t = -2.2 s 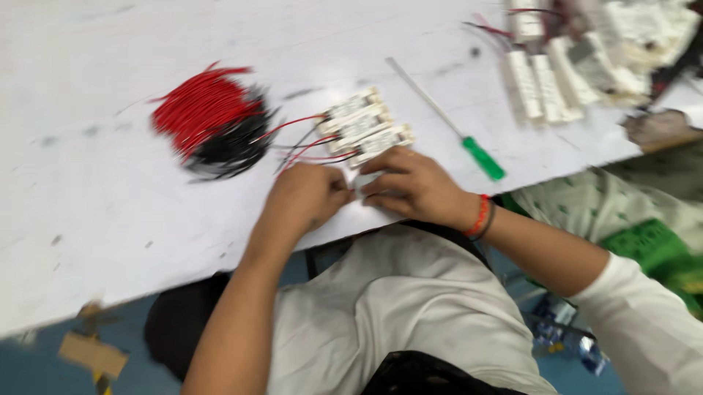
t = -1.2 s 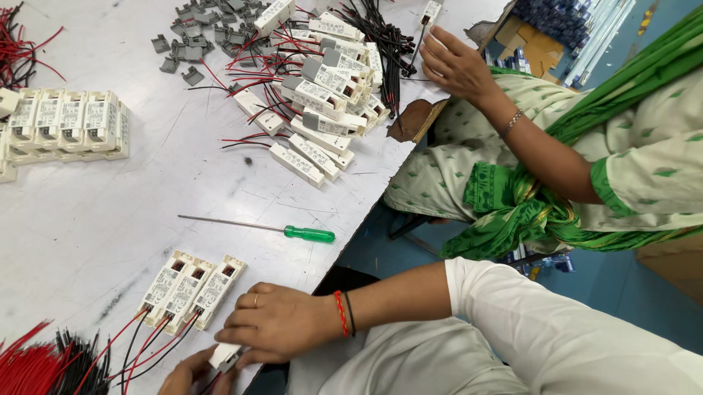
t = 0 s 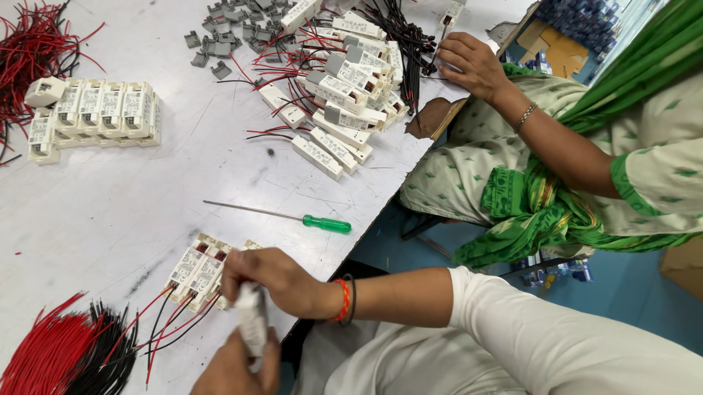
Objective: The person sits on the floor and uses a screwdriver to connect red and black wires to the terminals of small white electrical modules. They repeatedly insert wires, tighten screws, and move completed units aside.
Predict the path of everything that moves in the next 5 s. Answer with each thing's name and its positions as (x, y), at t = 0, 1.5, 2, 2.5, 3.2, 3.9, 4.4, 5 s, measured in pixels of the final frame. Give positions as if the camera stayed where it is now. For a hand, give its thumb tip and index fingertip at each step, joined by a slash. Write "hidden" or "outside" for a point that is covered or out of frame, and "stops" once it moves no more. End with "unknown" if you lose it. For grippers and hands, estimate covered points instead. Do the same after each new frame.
white module with red and black wires: (253, 318) (237, 301) (238, 295) (206, 308) (331, 74) hidden hidden hidden
white module with red and black wires: (246, 252) (246, 252) (246, 252) (246, 252) (246, 252) (237, 276) (251, 286) (250, 284)
left hand: (273, 338)/(249, 325) (259, 311)/(232, 293) (256, 318)/(229, 293) (233, 316)/(195, 297) (208, 322)/(189, 304) (208, 327)/(206, 319) (207, 339)/(207, 330) (215, 337)/(223, 327)
right hand: (236, 262)/(237, 298) (365, 233)/(355, 229) unknown

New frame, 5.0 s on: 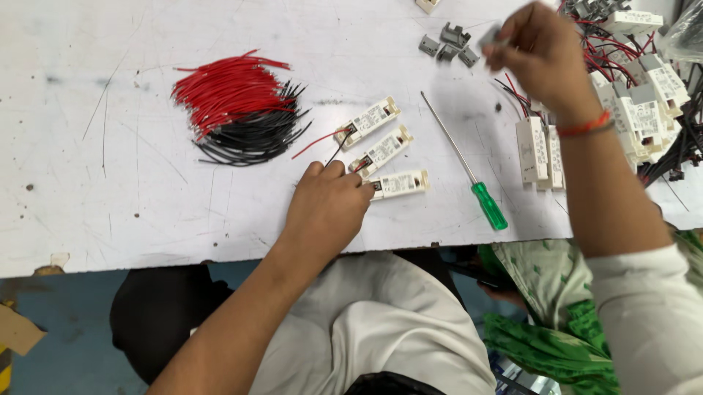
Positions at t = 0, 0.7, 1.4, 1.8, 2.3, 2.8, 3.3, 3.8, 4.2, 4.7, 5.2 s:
white module with red and black wires: (398, 184) (397, 189) (398, 200) (401, 205) (407, 203) (414, 204) (403, 211) (416, 203) (443, 215) (447, 220) (480, 135)
gray plastic terminal cover: (490, 41) (372, 194) (375, 203) (376, 205) (389, 212) (397, 213) (396, 214) hidden hidden hidden hidden
left hand: (358, 196)/(365, 195) (360, 203)/(359, 196) (353, 203)/(360, 202) (354, 201)/(356, 200) (345, 215)/(344, 217) (346, 214)/(347, 217) (345, 219)/(346, 223) (386, 199)/(376, 167) (423, 239)/(420, 185) (412, 239)/(414, 202) (423, 233)/(414, 191)
right hand: (486, 49)/(495, 36) (390, 200)/(381, 183) (378, 217)/(373, 191) (382, 219)/(377, 199) (554, 147)/(485, 175) (524, 159)/(477, 187) (448, 153)/(415, 185) (425, 159)/(397, 180) (558, 139)/(484, 199) (564, 148)/(496, 196) (454, 162)/(481, 128)

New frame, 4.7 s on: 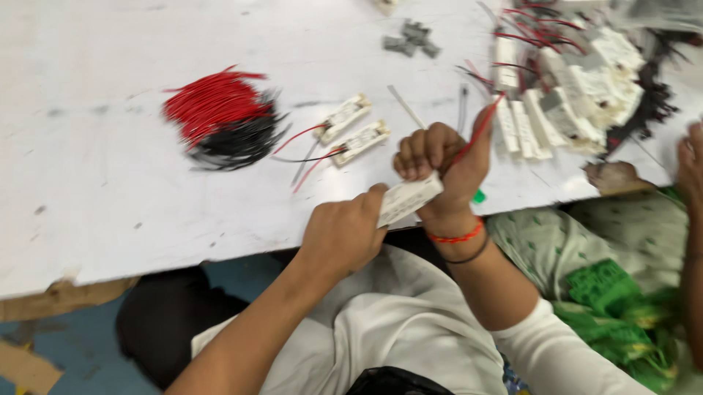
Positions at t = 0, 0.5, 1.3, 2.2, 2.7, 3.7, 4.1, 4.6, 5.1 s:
white module with red and black wires: (409, 199) (430, 121) hidden hidden hidden hidden hidden hidden hidden
white module with red and black wires: (360, 143) (360, 143) (361, 167) (377, 190) (374, 182) (374, 191) (379, 175) (381, 175) (385, 178)
gray plastic terminal cover: (431, 49) (431, 49) (420, 60) (419, 98) (374, 146) (344, 193) (357, 188) (360, 191) hidden
left hand: (382, 222)/(378, 188) (390, 214)/(376, 177) (329, 175)/(327, 177) (328, 197)/(326, 202) (324, 198)/(331, 199) (328, 200)/(329, 199) (329, 203)/(328, 205) (338, 211)/(325, 207) (335, 180)/(329, 183)
right hand: (493, 113)/(444, 166) (411, 149)/(430, 114) (428, 72)/(426, 54) (424, 107)/(411, 89) (376, 153)/(369, 141) (353, 206)/(337, 189) (431, 130)/(402, 149) (406, 104)/(394, 137) (340, 142)/(352, 169)

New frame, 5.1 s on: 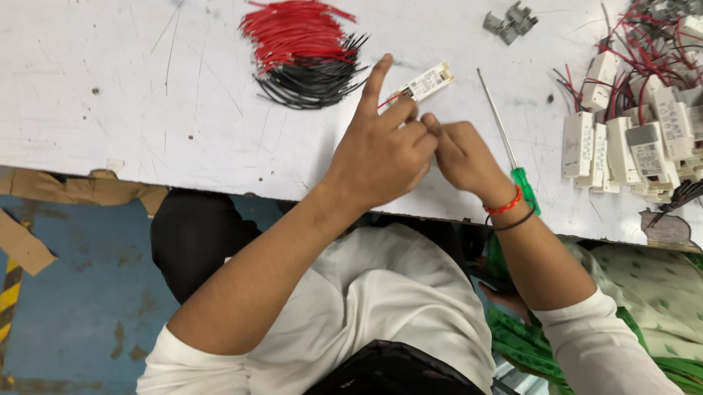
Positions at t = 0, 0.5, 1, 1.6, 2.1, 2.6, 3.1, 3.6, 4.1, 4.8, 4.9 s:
white module with red and black wires: (458, 163) (471, 167) (464, 166) (457, 166) outside hidden hidden hidden hidden hidden hidden
white module with red and black wires: (426, 83) (426, 83) (426, 83) (426, 83) (426, 83) (449, 142) (448, 153) (449, 147) (453, 150) (453, 149) (468, 145)
gray plastic terminal cover: (509, 34) (509, 34) (509, 34) (509, 34) (509, 34) (509, 34) (520, 46) (434, 146) (435, 147) (434, 149) hidden
left hand: (420, 150)/(411, 150) (477, 194)/(444, 132) (473, 196)/(448, 168) (455, 191)/(447, 150) (413, 132)/(417, 96) (421, 142)/(427, 138) (411, 149)/(409, 149) (412, 149)/(411, 149) (411, 150)/(414, 148) (408, 161)/(397, 154) (406, 160)/(398, 154)
right hand: (440, 111)/(434, 143) (570, 78)/(512, 124) (554, 76)/(499, 122) (531, 106)/(485, 122) outside (526, 44)/(549, 20) (512, 60)/(531, 38) (433, 160)/(426, 134) (434, 163)/(432, 137) (514, 41)/(484, 68) (479, 59)/(454, 105)

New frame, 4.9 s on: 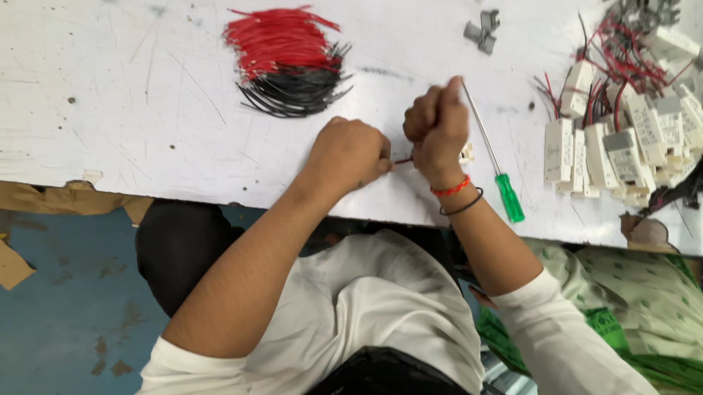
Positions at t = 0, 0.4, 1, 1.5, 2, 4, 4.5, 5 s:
white module with red and black wires: (453, 155) (458, 153) (448, 161) (450, 174) (422, 153) hidden hidden hidden
left hand: (392, 171)/(384, 165) (382, 171)/(375, 168) (453, 190)/(433, 126) (434, 206)/(421, 179) (433, 191)/(428, 156) (407, 224)/(406, 209) (402, 222)/(401, 207) (387, 226)/(395, 202)
right hand: (459, 72)/(436, 117) (438, 92)/(432, 122) (521, 77)/(490, 136) (518, 79)/(482, 130) (471, 139)/(434, 117) unknown

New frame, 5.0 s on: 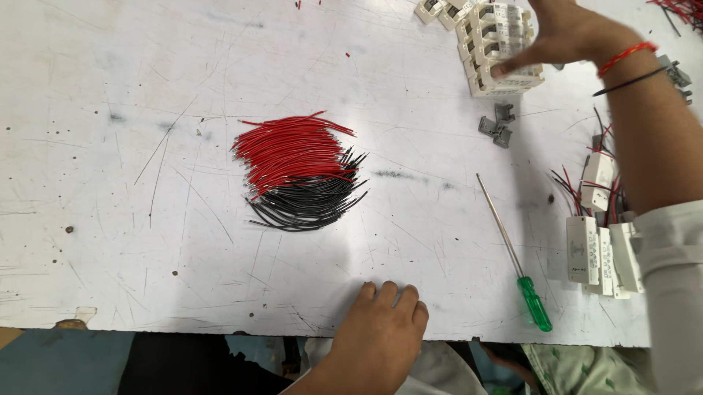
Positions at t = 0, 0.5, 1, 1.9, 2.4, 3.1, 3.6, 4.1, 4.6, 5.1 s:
green-handled screwdriver: (517, 266) (517, 266) (517, 266) (517, 266) (524, 261) (629, 297) (582, 337) (568, 341) (558, 348) (544, 339)
row of four white modules: (500, 38) (507, 46) (416, 271) (431, 253) stops
short black wire: hidden hidden hidden hidden hidden (397, 272) (412, 302) (411, 302) (416, 302) (422, 300)
left hand: (403, 338)/(412, 308) (403, 338)/(410, 310) (430, 279)/(419, 262) (424, 253)/(401, 196) (330, 242)/(327, 227) (392, 274)/(397, 264) (403, 306)/(397, 305) (401, 306)/(395, 305) (406, 305)/(397, 305) (407, 307)/(406, 306)
right hand: (505, 85)/outside (504, 98)/outside (439, 311)/(409, 219) (542, 248)/(492, 206) (551, 307)/(566, 306) (685, 316)/(664, 320) (665, 370)/(673, 360) (623, 353)/(692, 380) (604, 360)/(699, 394) (581, 353)/(696, 381)

